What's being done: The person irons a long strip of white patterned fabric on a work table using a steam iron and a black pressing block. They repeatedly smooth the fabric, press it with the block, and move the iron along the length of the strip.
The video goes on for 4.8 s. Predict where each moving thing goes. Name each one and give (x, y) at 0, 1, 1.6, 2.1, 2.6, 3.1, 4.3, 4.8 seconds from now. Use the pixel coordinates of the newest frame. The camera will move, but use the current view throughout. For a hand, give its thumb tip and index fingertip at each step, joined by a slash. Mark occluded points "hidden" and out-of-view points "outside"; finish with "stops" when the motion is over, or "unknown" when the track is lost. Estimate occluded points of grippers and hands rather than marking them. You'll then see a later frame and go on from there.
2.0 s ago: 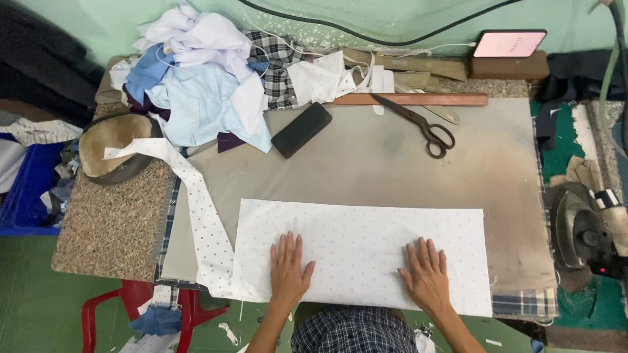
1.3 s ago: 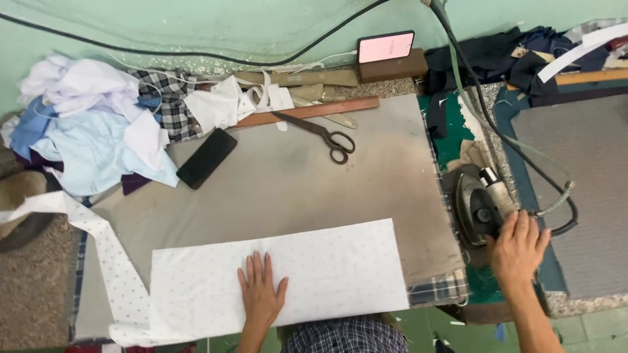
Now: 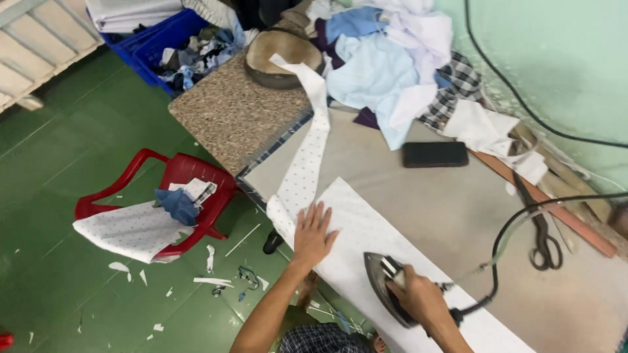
steam iron: (394, 287) (381, 240) outside outside outside outside (332, 189) (404, 253)
left hand: (339, 232)/(331, 207) (367, 224)/(360, 196) (412, 270)/(410, 241) (401, 246)/(387, 219) (401, 210)/(384, 188) (393, 271)/(387, 243) (328, 222)/(308, 198) (370, 229)/(362, 199)
right hand: (388, 284)/(405, 277) (376, 221)/(389, 234) (523, 332)/(531, 347) outside outside (528, 335)/(531, 347) (326, 177)/(344, 172) (398, 231)/(411, 245)

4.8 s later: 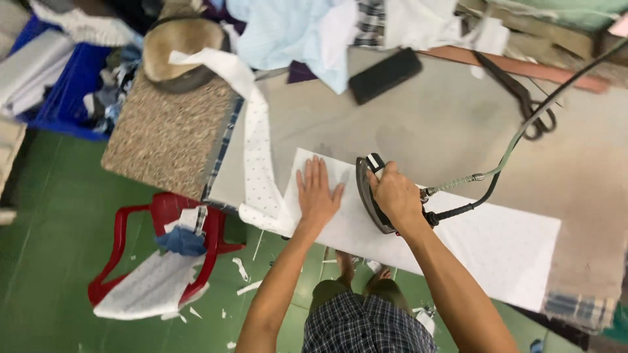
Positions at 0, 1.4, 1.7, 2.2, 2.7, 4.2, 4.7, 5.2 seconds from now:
steam iron: (381, 194) (537, 263) (542, 266) (546, 274) (560, 270) (564, 275) (457, 252) (306, 181)
left hand: (344, 184)/(323, 159) (349, 185)/(328, 163) (349, 186)/(329, 164) (350, 189)/(329, 163) (349, 188)/(328, 162) (348, 188)/(327, 166) (348, 186)/(328, 165) (272, 198)/(269, 174)
right hand: (368, 175)/(388, 180) (555, 238)/(564, 238) (553, 238)/(560, 242) (558, 243)/(567, 259) (582, 239)/(585, 253) (576, 247)/(586, 258) (442, 241)/(459, 229) (291, 174)/(311, 166)

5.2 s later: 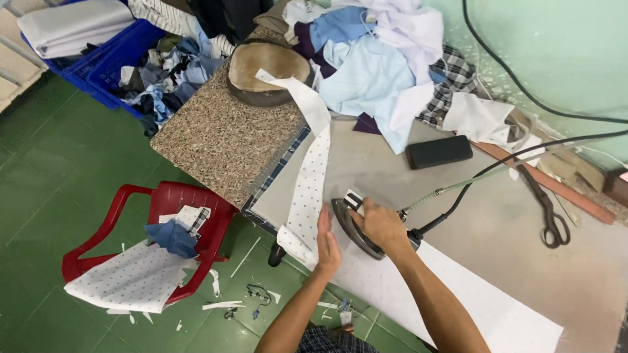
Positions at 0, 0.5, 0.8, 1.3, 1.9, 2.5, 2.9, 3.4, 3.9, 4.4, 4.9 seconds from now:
steam iron: (361, 225) (342, 192) (368, 214) (489, 291) (565, 333) (538, 328) (446, 283) (353, 227) (351, 217) (435, 259) (508, 306)
black pressing block: (439, 152) (439, 152) (439, 152) (439, 152) (439, 152) (439, 152) (410, 176) (273, 274) (299, 269) (369, 219) (379, 215)
left hand: (327, 232)/(324, 207) (319, 243)/(313, 213) (352, 229)/(341, 200) (384, 229)/(375, 202) (587, 265)/(573, 232) (444, 172)/(436, 145) (411, 194)/(409, 174) (279, 277)/(281, 259) (292, 266)/(290, 252) (379, 230)/(376, 209) (382, 230)/(380, 209)
right hand: (350, 214)/(368, 212) (328, 177)/(344, 177) (360, 194)/(374, 200) (490, 267)/(498, 279) (560, 315)/(574, 323) (522, 320)/(537, 317) (431, 280)/(438, 271) (344, 226)/(357, 213) (338, 197)/(358, 196) (429, 237)/(442, 245) (508, 284)/(516, 298)

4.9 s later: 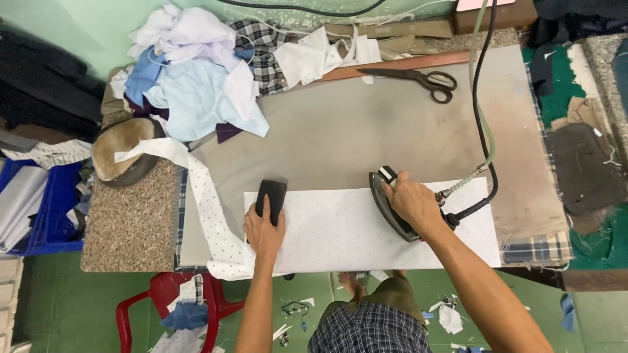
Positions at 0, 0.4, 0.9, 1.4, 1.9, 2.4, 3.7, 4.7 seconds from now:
steam iron: (396, 204) (462, 200) (484, 197) (477, 196) (471, 199) (342, 251) (491, 192) (502, 160)
black pressing block: (270, 201) (271, 201) (272, 201) (272, 200) (272, 201) (225, 322) (418, 197) (477, 117)
left hand: (281, 211)/(267, 196) (283, 210)/(268, 196) (283, 209)/(268, 197) (283, 209)/(268, 197) (286, 212)/(267, 197) (204, 336)/(218, 305) (426, 213)/(435, 194) (361, 142)/(346, 129)
right hand: (383, 187)/(401, 192) (445, 182)/(464, 187) (458, 175)/(475, 179) (467, 199)/(482, 170) (455, 184)/(474, 166) (337, 246)/(346, 228) (482, 173)/(500, 182) (483, 157)/(504, 147)

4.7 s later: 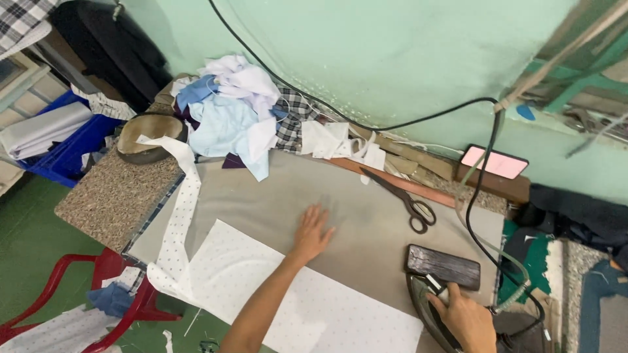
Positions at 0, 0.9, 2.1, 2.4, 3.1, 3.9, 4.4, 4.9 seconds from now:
steam iron: (440, 312) hidden hidden hidden (424, 298) (441, 287) (444, 293) (444, 293)
white dotted fabric scrap: (325, 138) (320, 139) (238, 205) stops
white rounded interfacing strip: hidden hidden hidden hidden (335, 208) (342, 248) (338, 242) (396, 330)
white rounded interfacing strip: hidden hidden hidden hidden (331, 195) (337, 239) (333, 234) (301, 244)
left hand: (333, 228)/(327, 210) (295, 203)/(288, 186) (295, 202)/(289, 187) (296, 202)/(289, 186) (292, 208)/(291, 196) (340, 255)/(345, 236) (322, 246)/(315, 253) (289, 248)/(278, 255)
right hand: (429, 299)/(453, 300) (322, 153)/(320, 149) (344, 154)/(348, 148) (345, 145)/(349, 143) (371, 218)/(371, 223) (440, 274)/(461, 260) (390, 335)/(396, 327) (384, 336)/(386, 329)

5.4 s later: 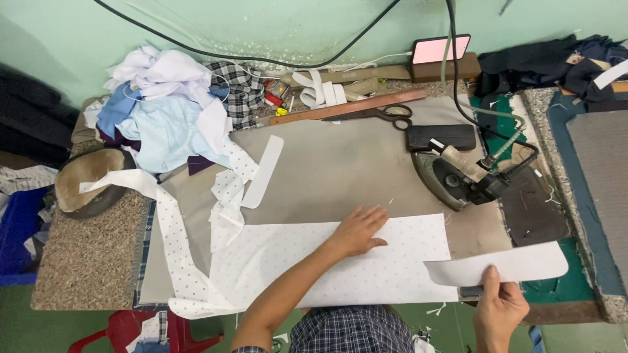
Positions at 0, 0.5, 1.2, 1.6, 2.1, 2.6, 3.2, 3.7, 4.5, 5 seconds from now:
white rounded interfacing strip: (498, 266) (486, 277) (363, 260) (364, 257) (338, 263) (335, 256) (360, 262) (365, 258) (393, 226) (393, 226)
white rounded interfacing strip: (263, 172) (263, 172) (263, 172) (263, 172) (263, 172) (263, 172) (263, 172) (263, 172) (264, 171) (277, 163)
left hand: (387, 243)/(388, 215) (367, 203)/(365, 187) (321, 276)/(318, 279) (309, 250)/(302, 263) (321, 251)/(326, 232) (325, 255)/(335, 241) (276, 244)/(289, 247) (325, 251)/(328, 233) (290, 201)/(267, 188) (284, 249)/(263, 235)
right hand: (492, 270)/(483, 286) (477, 282)/(481, 276) (401, 245)/(398, 251) (405, 256)/(400, 262) (392, 291)/(367, 281) (381, 265)/(381, 243) (377, 267)/(375, 264) (380, 261)/(378, 258) (416, 267)/(418, 253) (412, 275)/(420, 255)

